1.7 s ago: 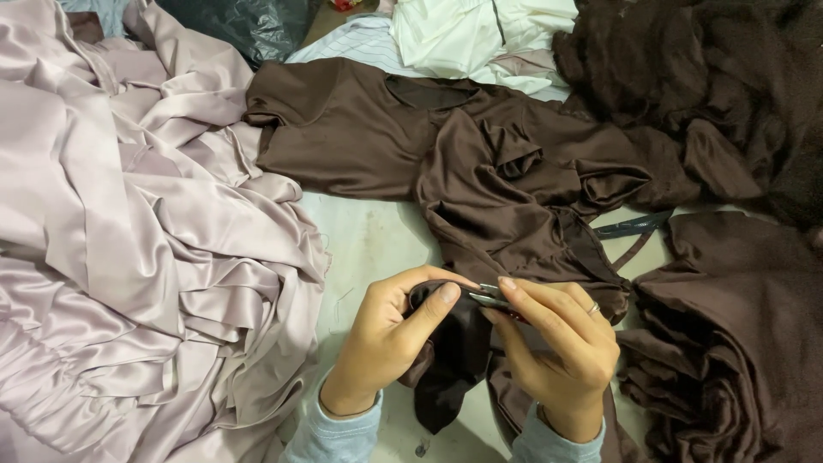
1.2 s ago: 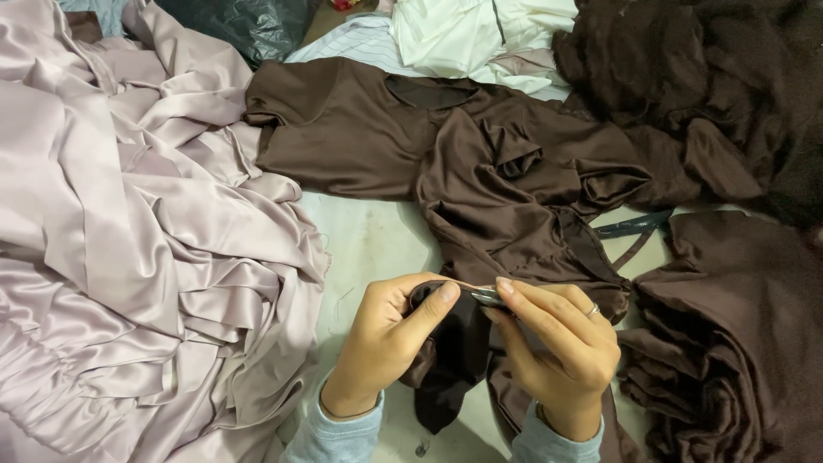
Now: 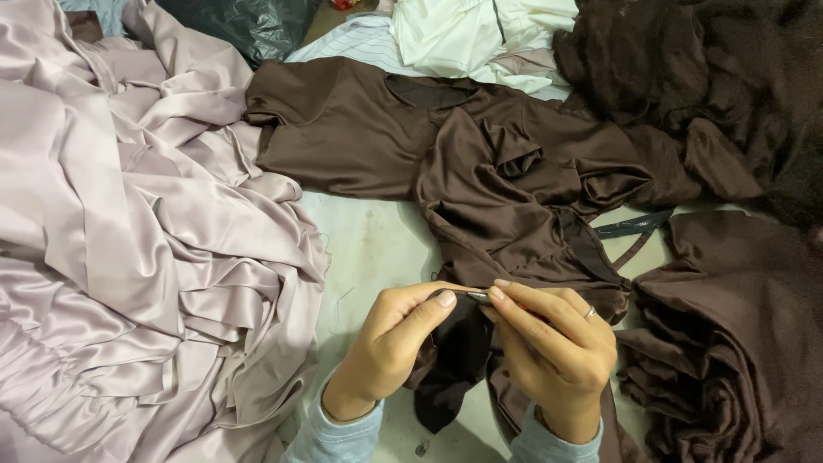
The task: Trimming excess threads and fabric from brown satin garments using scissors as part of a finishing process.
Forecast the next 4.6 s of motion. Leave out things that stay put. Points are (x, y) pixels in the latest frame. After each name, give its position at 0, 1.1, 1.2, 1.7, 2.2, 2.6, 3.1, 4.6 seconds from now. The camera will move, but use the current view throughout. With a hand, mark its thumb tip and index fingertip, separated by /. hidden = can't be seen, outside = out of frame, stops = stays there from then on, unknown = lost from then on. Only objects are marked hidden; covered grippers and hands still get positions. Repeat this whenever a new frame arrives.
small metal thread snips: (485, 298) (488, 304) (490, 303) (486, 305) (479, 303) (480, 305) (477, 303) (516, 310)
right hand: (490, 298)/(492, 293) (489, 306)/(495, 291) (492, 305)/(496, 290) (484, 306)/(495, 293) (478, 303)/(489, 293) (479, 308)/(487, 291) (477, 308)/(483, 292) (478, 316)/(485, 280)

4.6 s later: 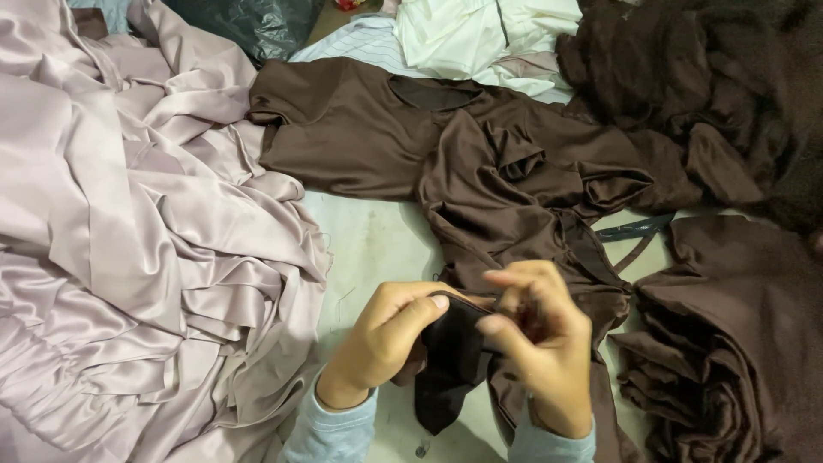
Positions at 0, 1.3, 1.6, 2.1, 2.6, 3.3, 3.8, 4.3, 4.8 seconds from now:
small metal thread snips: (519, 309) (504, 314) (499, 314) (489, 305) (500, 310) (662, 314) (638, 312) (603, 295) (578, 263)
brown satin garment: (460, 337) (463, 339) (465, 341) (465, 340) (464, 340) (492, 315) (480, 320) (478, 320) (469, 313)
left hand: (446, 298)/(483, 308) (459, 299)/(470, 302) (459, 299)/(481, 293) (461, 301)/(483, 295) (458, 297)/(480, 292) (386, 290)/(415, 268) (365, 263)/(372, 287) (414, 268)/(394, 257) (430, 273)/(448, 271)
right hand: (481, 315)/(489, 278) (482, 310)/(496, 282) (477, 313)/(497, 289) (480, 301)/(498, 290) (482, 310)/(499, 286) (610, 288)/(619, 290) (579, 294)/(589, 295) (554, 291)/(570, 312) (578, 278)/(584, 234)

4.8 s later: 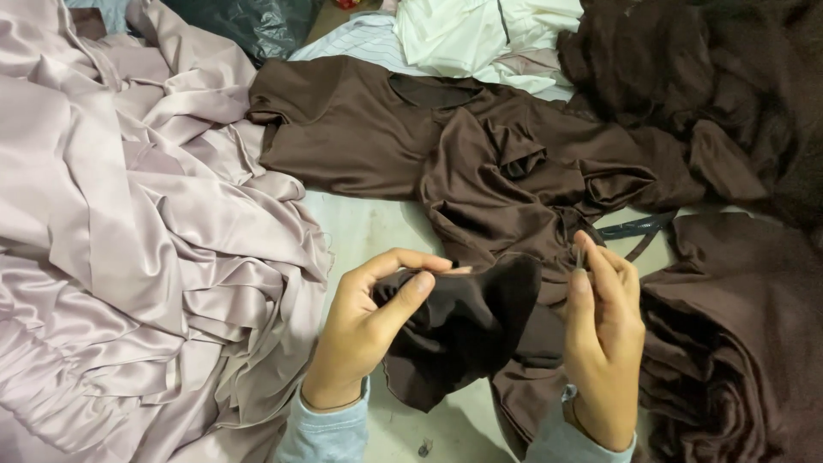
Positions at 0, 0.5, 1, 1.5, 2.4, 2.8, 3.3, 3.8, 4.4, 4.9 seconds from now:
small metal thread snips: (580, 264) (522, 320) (496, 317) (484, 308) (481, 307) (555, 297) (515, 320) (510, 312) (504, 309) (516, 317)
brown satin garment: (471, 315) (464, 335) (461, 341) (461, 341) (460, 342) (469, 332) (462, 337) (462, 334) (461, 333) (466, 341)
left hand: (432, 274)/(450, 272) (456, 293)/(450, 236) (451, 296)/(464, 255) (452, 298)/(463, 254) (450, 298)/(469, 258) (443, 291)/(461, 260) (438, 283)/(464, 257) (436, 281)/(464, 251) stops
right hand: (580, 279)/(586, 235) (496, 320)/(518, 298) (481, 318)/(499, 302) (490, 312)/(492, 305) (488, 308)/(488, 302) (549, 321)/(543, 256) (490, 324)/(507, 287) (500, 312)/(512, 299) (500, 310)/(507, 302) (500, 320)/(511, 299)

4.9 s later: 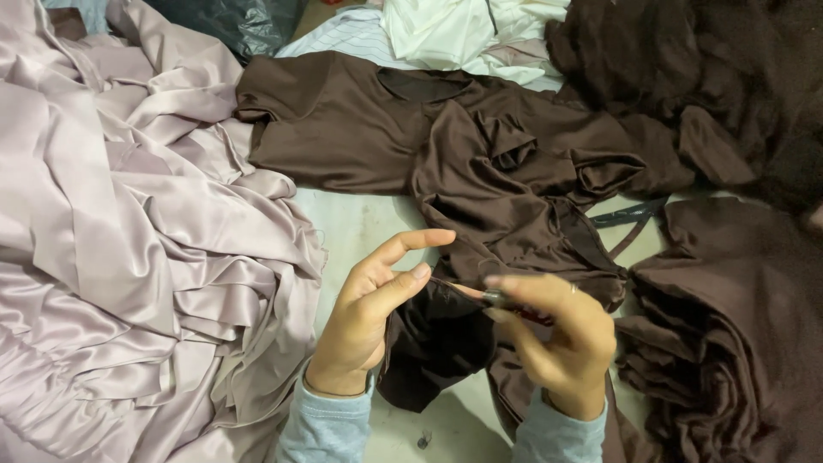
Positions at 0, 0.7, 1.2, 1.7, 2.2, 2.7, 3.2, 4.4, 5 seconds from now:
small metal thread snips: (507, 304) (563, 293) (568, 280) (552, 300) (568, 309) (550, 268) (549, 294) (526, 299) (522, 303)
brown satin garment: (458, 329) (482, 337) (478, 323) (475, 328) (482, 332) (474, 322) stops
left hand: (428, 269)/(452, 237) (472, 306)/(477, 300) (451, 279)/(460, 288) (463, 295)/(462, 299) (464, 300)/(468, 297) (449, 287)/(449, 266) (436, 275)/(456, 259) (450, 276)/(479, 232) (442, 281)/(460, 226)
right hand: (491, 307)/(501, 285) (517, 295)/(524, 298) (525, 276)/(528, 284) (533, 309)/(552, 255) (521, 309)/(527, 322) (532, 262)/(520, 231) (563, 303)/(547, 238) (523, 302)/(541, 287) (516, 305)/(537, 283)

